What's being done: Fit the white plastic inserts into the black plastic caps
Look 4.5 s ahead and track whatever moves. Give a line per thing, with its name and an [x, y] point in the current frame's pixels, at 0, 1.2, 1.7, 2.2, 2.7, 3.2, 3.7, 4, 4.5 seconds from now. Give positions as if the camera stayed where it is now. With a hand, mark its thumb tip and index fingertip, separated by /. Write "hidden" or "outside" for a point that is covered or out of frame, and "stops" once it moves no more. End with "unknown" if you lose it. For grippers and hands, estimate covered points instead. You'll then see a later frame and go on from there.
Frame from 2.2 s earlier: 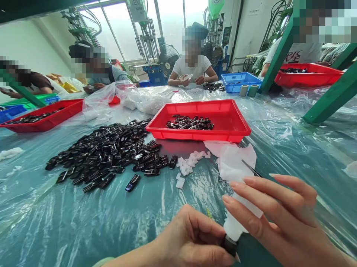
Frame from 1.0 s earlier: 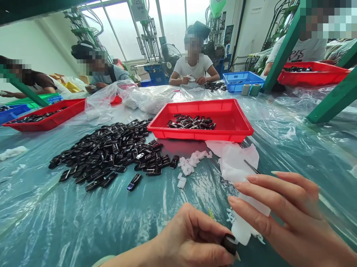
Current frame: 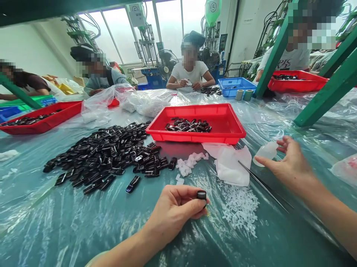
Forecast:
black plastic cap: [201, 196] [202, 200] [198, 193] [197, 193] [199, 203] stops
left hand: [212, 200]/[211, 200] [206, 194]/[211, 203] [208, 196]/[207, 198] [202, 198]/[203, 198] [204, 210]/[208, 213] [203, 211]/[210, 215] [205, 214]/[212, 212] [205, 214]/[212, 213] [205, 210]/[210, 213]
right hand: [261, 151]/[284, 132] [217, 216]/[216, 232] [220, 174]/[213, 174] [199, 159]/[199, 156] [204, 196]/[198, 203] [206, 200]/[197, 207] [205, 202]/[201, 213] [203, 203]/[199, 212] [207, 200]/[199, 207]

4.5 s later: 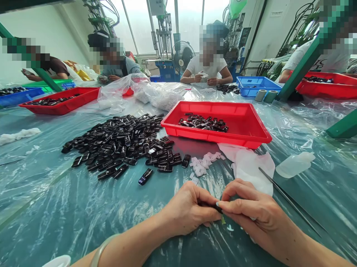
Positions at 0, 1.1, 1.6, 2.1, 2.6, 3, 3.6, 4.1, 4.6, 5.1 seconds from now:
black plastic cap: [218, 208] [220, 204] [220, 205] [224, 221] [225, 221] [224, 220] [224, 220] [220, 213] [220, 212] [217, 208]
white plastic insert: [219, 204] [221, 200] [221, 202] [232, 222] [231, 221] [230, 220] [230, 220] [222, 201] [219, 196] [216, 192]
left hand: [225, 216]/[228, 219] [227, 213]/[226, 209] [224, 213]/[227, 210] [228, 229]/[227, 238] [225, 228]/[222, 239] [228, 228]/[223, 241] [228, 228]/[226, 239] [228, 212]/[228, 223] [226, 202]/[226, 215] [224, 197]/[222, 201]
right hand: [228, 206]/[219, 212] [249, 222]/[235, 232] [247, 218]/[237, 233] [233, 216]/[237, 225] [230, 215]/[236, 223] [229, 216]/[232, 223] [228, 217]/[233, 223] [224, 199]/[221, 204] [233, 226]/[216, 199] [247, 218]/[253, 234]

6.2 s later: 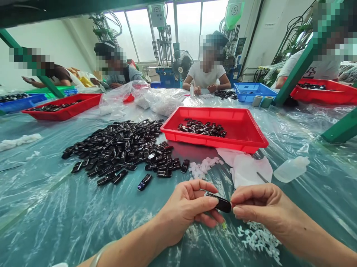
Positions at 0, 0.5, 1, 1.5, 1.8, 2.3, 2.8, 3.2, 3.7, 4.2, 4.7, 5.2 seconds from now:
black plastic cap: [220, 203] [221, 205] [223, 210] [223, 209] [223, 209] [224, 212] [224, 214] [225, 217] [224, 217] [222, 212] stops
tiny white plastic insert: hidden hidden [237, 218] [236, 219] [236, 219] [237, 224] [236, 225] [237, 228] [236, 228] [234, 223] stops
left hand: [220, 199]/[217, 193] [222, 200]/[219, 197] [223, 204]/[221, 201] [223, 204]/[222, 201] [223, 203]/[221, 201] [223, 205]/[222, 202] [224, 207]/[223, 204] [225, 209]/[224, 208] [224, 209]/[224, 207] [222, 204]/[221, 203] stops
right hand: [232, 213]/[232, 207] [236, 224]/[238, 213] [237, 225]/[240, 222] [234, 220]/[237, 217] [234, 222]/[239, 219] [235, 225]/[239, 223] [234, 225]/[239, 221] [236, 231]/[239, 223] [235, 231]/[240, 226] [231, 221]/[229, 216] [232, 216]/[223, 210] [233, 218]/[224, 211]

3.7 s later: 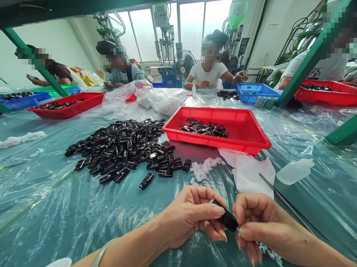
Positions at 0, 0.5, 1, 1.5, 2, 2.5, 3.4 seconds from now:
tiny white plastic insert: [238, 229] [236, 224] [235, 221] [235, 222] [237, 225] [237, 226] [238, 230]
left hand: [226, 210]/[226, 208] [224, 205]/[223, 204] [224, 204]/[222, 202] [225, 204]/[223, 203] [224, 203]/[223, 202] [225, 205]/[223, 203] [226, 210]/[225, 209]
right hand: [237, 232]/[242, 227] [234, 222]/[231, 216] [235, 217]/[225, 211] [235, 219]/[226, 211] [241, 233]/[229, 210] [240, 230]/[229, 211] [240, 236]/[231, 211]

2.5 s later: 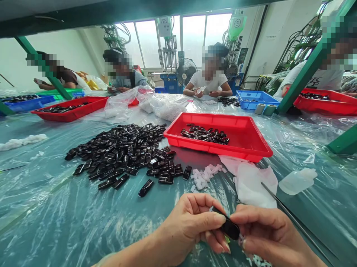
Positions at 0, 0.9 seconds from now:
right hand: [244, 244]/[232, 222] [245, 251]/[235, 223]

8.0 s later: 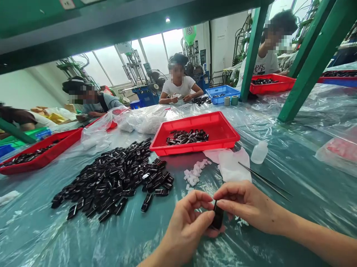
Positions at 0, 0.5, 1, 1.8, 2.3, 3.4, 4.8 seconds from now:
translucent squeeze bottle: [259, 153] [259, 153] [259, 153] [259, 153] [261, 142] [230, 200] [232, 208]
black plastic cap: [218, 215] [221, 217] [220, 218] [212, 214] [213, 218] [221, 233] [222, 238]
left hand: [220, 211]/[213, 203] [214, 209]/[216, 211] [218, 209]/[217, 212] [217, 213]/[215, 211] [219, 218]/[217, 217] [228, 233]/[225, 232] [229, 241]/[227, 238]
right hand: [216, 203]/[212, 206] [218, 206]/[222, 210] [217, 209]/[221, 212] [254, 140]/[264, 131] [245, 151]/[250, 138] [235, 199]/[216, 193] [236, 205]/[217, 201]

